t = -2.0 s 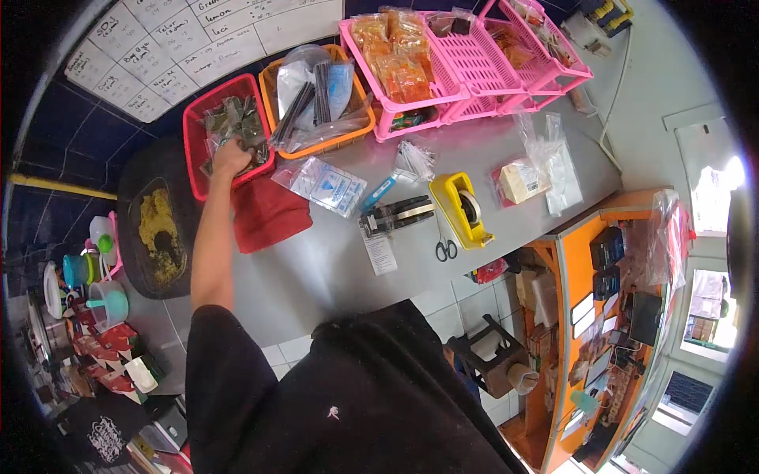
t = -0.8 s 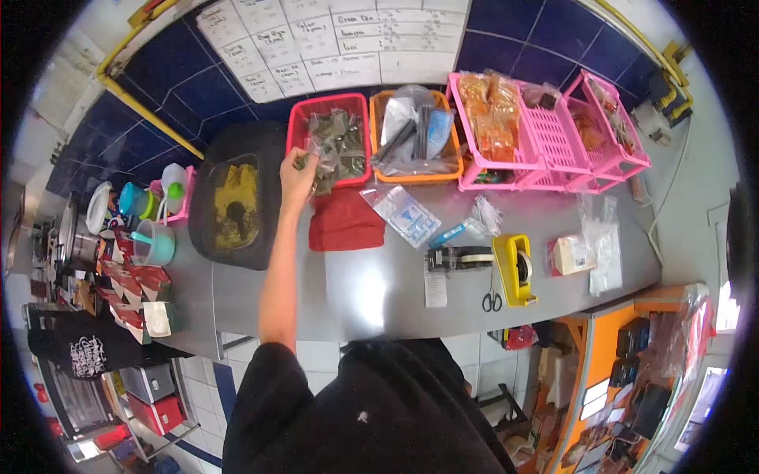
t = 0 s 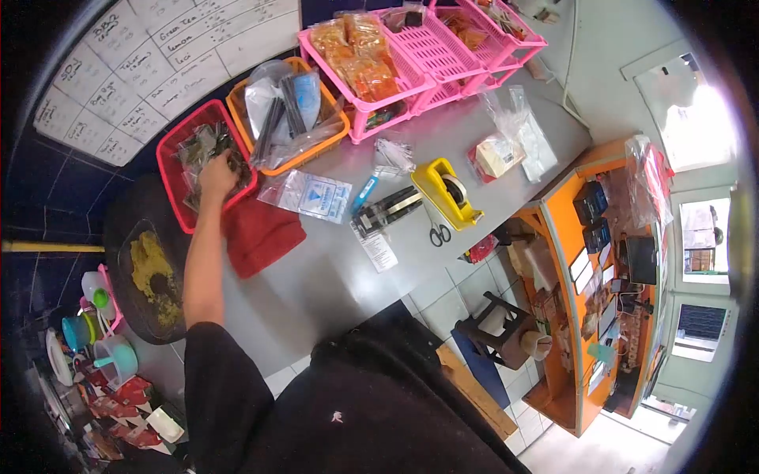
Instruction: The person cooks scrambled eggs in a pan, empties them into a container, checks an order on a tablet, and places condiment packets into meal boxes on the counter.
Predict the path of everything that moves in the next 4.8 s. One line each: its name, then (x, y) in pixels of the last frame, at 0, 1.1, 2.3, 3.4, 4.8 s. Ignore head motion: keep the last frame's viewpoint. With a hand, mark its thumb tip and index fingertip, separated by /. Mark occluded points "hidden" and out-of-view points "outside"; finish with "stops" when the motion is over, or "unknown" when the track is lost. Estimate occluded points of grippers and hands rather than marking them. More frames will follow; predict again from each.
bunch of green condiment packets: (225, 164) (194, 379) outside outside outside
left hand: (236, 168)/(227, 149) (187, 389)/(188, 381) outside outside outside/(190, 473)
right hand: (440, 366)/(437, 364) (387, 336)/(386, 336) (181, 386)/(175, 377) (169, 398)/(164, 391) (120, 388)/(120, 384)

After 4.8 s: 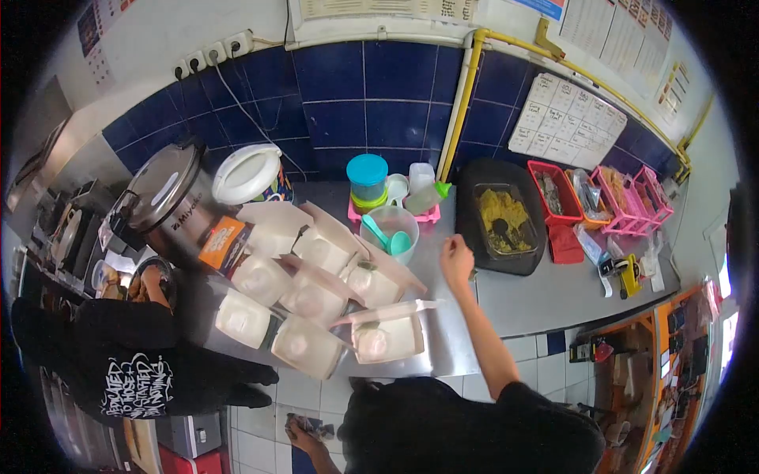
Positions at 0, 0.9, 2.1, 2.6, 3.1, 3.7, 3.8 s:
bunch of green condiment packets: (311, 427) (312, 446) (346, 462) (318, 462) (276, 380) (243, 373) (242, 380)
green condiment packet: (452, 245) (327, 242) hidden hidden (320, 235) stops
green condiment packet: hidden hidden (410, 249) (287, 275) (292, 285) stops
left hand: (293, 421)/(295, 420) (294, 437)/(293, 436) (329, 452)/(328, 452) (300, 451)/(300, 454) (254, 369)/(259, 364) (237, 363)/(239, 364) (235, 371)/(238, 371)
right hand: (441, 248)/(444, 245) (326, 228)/(327, 225) (415, 250)/(419, 248) (293, 274)/(282, 261) (286, 393)/(283, 374) (289, 337)/(290, 329) (286, 342)/(284, 328)

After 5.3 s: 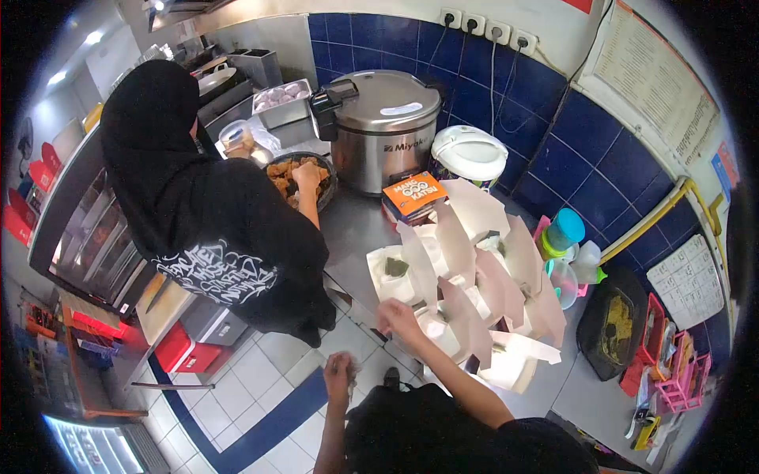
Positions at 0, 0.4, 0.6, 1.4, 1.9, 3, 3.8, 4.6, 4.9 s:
bunch of green condiment packets: (349, 374) (369, 364) (355, 381) (393, 332) (366, 360) (445, 346) (380, 384) hidden hidden
green condiment packet: hidden hidden hidden hidden (445, 221) (442, 237) (442, 237) (442, 237) hidden
green condiment packet: hidden hidden hidden hidden hidden hidden (492, 208) (463, 203) hidden
left hand: (346, 357)/(348, 358) (370, 346)/(370, 348) (355, 366)/(356, 367) (403, 335)/(391, 319) (370, 345)/(366, 343) (453, 338)/(454, 337) (382, 374)/(382, 377) (352, 373)/(352, 378) (415, 367)/(409, 370)
right hand: (383, 308)/(381, 307) (387, 277)/(398, 262) (395, 271)/(402, 263) (410, 318)/(414, 319) (453, 225)/(454, 214) (467, 340)/(462, 332) (497, 209)/(499, 202) (471, 219)/(473, 218) (565, 350)/(563, 344)

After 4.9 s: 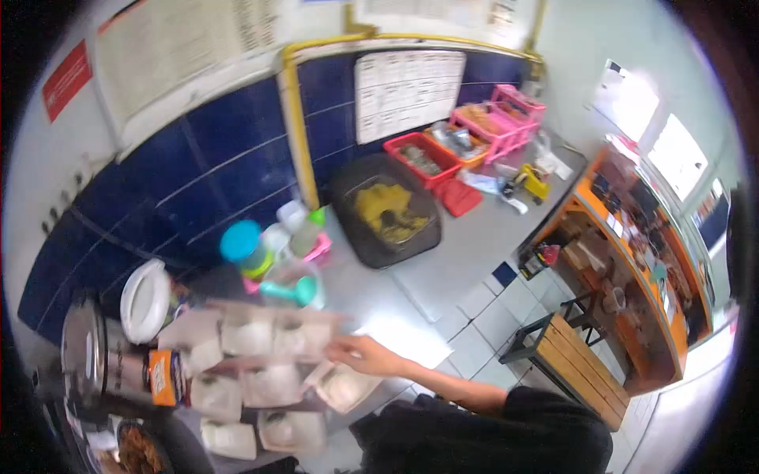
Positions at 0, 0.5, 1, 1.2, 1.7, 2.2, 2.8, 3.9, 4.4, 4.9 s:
bunch of green condiment packets: hidden (499, 350) (537, 258) (496, 196) hidden hidden hidden hidden hidden hidden
orange sauce packet: hidden hidden hidden hidden hidden hidden hidden (490, 132) (485, 131) (470, 191)
left hand: (330, 443)/(334, 446) (501, 338)/(493, 341) (534, 248)/(530, 253) (490, 184)/(492, 197) (466, 159)/(461, 158) (515, 341)/(513, 346) (497, 279)/(495, 283) (522, 286)/(519, 290) (521, 279)/(519, 282) (524, 289)/(522, 292)
right hand: (335, 357)/(330, 351) (544, 354)/(543, 348) (542, 255)/(539, 253) (540, 232)/(535, 232) (539, 212)/(537, 212) (524, 205)/(521, 198) (527, 173)/(529, 174) (508, 116)/(508, 114) (510, 117)/(509, 117) (509, 159)/(506, 156)

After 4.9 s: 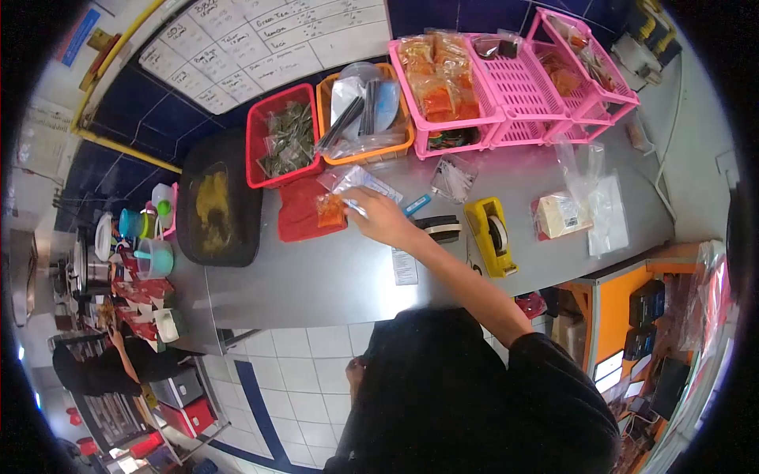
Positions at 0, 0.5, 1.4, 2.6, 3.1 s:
black mesh food cover: (219, 199) (219, 199) (220, 203) (169, 136) (171, 134)
left hand: (360, 358)/(361, 357) (360, 351)/(361, 350) (220, 274)/(229, 266) (125, 147)/(135, 140) (188, 257)/(194, 258)
right hand: (353, 212)/(350, 203) (412, 273)/(413, 260) (320, 296)/(326, 296) (280, 284)/(285, 284) (271, 279)/(272, 283)

